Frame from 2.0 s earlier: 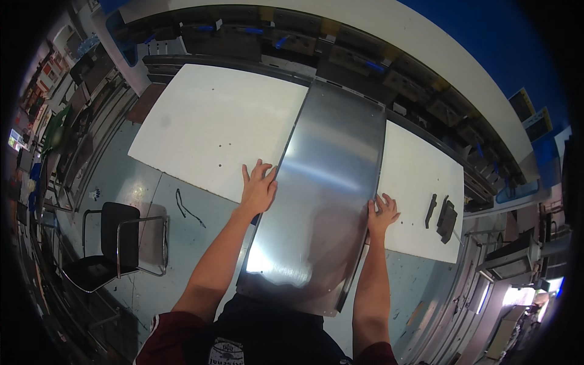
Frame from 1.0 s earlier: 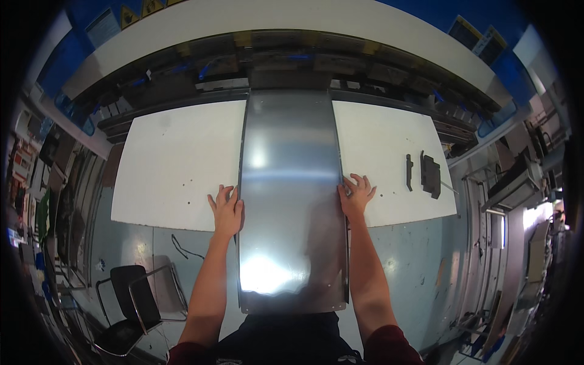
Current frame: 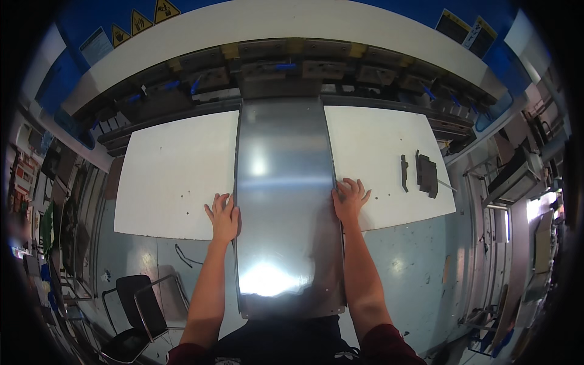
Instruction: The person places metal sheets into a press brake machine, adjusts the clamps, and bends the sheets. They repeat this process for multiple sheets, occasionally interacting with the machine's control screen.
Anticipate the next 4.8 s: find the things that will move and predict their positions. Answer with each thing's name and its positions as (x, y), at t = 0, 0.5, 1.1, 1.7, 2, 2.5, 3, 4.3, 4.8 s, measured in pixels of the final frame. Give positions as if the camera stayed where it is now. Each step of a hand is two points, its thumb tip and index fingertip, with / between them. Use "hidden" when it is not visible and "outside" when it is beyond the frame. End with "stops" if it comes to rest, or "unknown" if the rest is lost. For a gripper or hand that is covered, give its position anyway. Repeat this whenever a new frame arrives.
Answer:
stainless steel sheet: (286, 193) (286, 194) (287, 201) (283, 217) (279, 235) (275, 40) (280, 34) (287, 205) (284, 208)
left hand: (236, 209)/(232, 197) (236, 208)/(232, 196) (239, 212)/(232, 198) (235, 278)/(225, 260) (170, 247)/(193, 228) (93, 85)/(117, 43) (105, 69)/(124, 38) (239, 246)/(234, 232) (229, 214)/(222, 200)
right hand: (334, 192)/(337, 185) (335, 191)/(337, 184) (335, 196)/(341, 185) (357, 261)/(362, 245) (419, 227)/(392, 219) (483, 17)/(431, 18) (487, 23)/(431, 24) (339, 236)/(344, 222) (327, 211)/(332, 197)

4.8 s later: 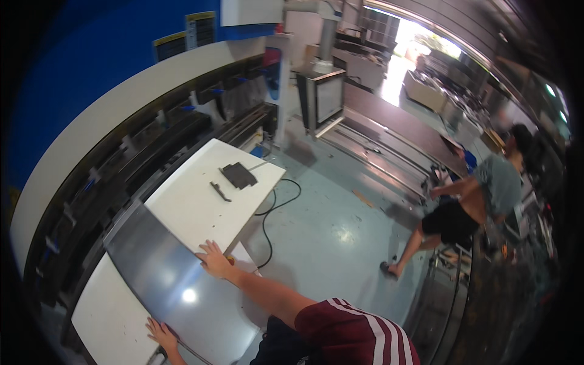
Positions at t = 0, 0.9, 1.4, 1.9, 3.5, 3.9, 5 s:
stainless steel sheet: (182, 287) (180, 285) (173, 280) (174, 278) (180, 283) (173, 290) (61, 195)
left hand: (163, 323)/(152, 319) (159, 322)/(150, 315) (160, 316)/(151, 310) (160, 314)/(151, 308) (168, 315)/(155, 310) (203, 351)/(190, 352) unknown
right hand: (204, 264)/(198, 252) (199, 259)/(193, 249) (201, 254)/(196, 246) (201, 252)/(197, 245) (208, 256)/(202, 244) (254, 285)/(250, 271) (102, 93)/(112, 111)

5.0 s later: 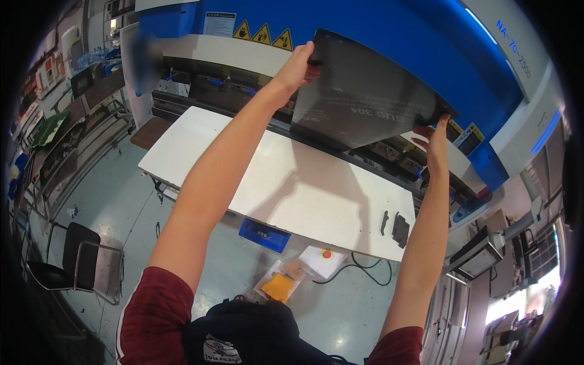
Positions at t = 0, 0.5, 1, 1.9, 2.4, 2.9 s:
stainless steel sheet: (365, 99) (366, 98) (327, 191) (296, 212) stops
left hand: (310, 42)/(316, 52) (305, 37)/(315, 51) (265, 157)/(273, 153) (258, 208)/(258, 196) (261, 199)/(261, 187) (256, 201)/(257, 192)
right hand: (446, 113)/(426, 117) (444, 109)/(429, 111) (413, 219)/(395, 211) (329, 232)/(336, 224) (332, 221)/(337, 213) (330, 221)/(334, 214)

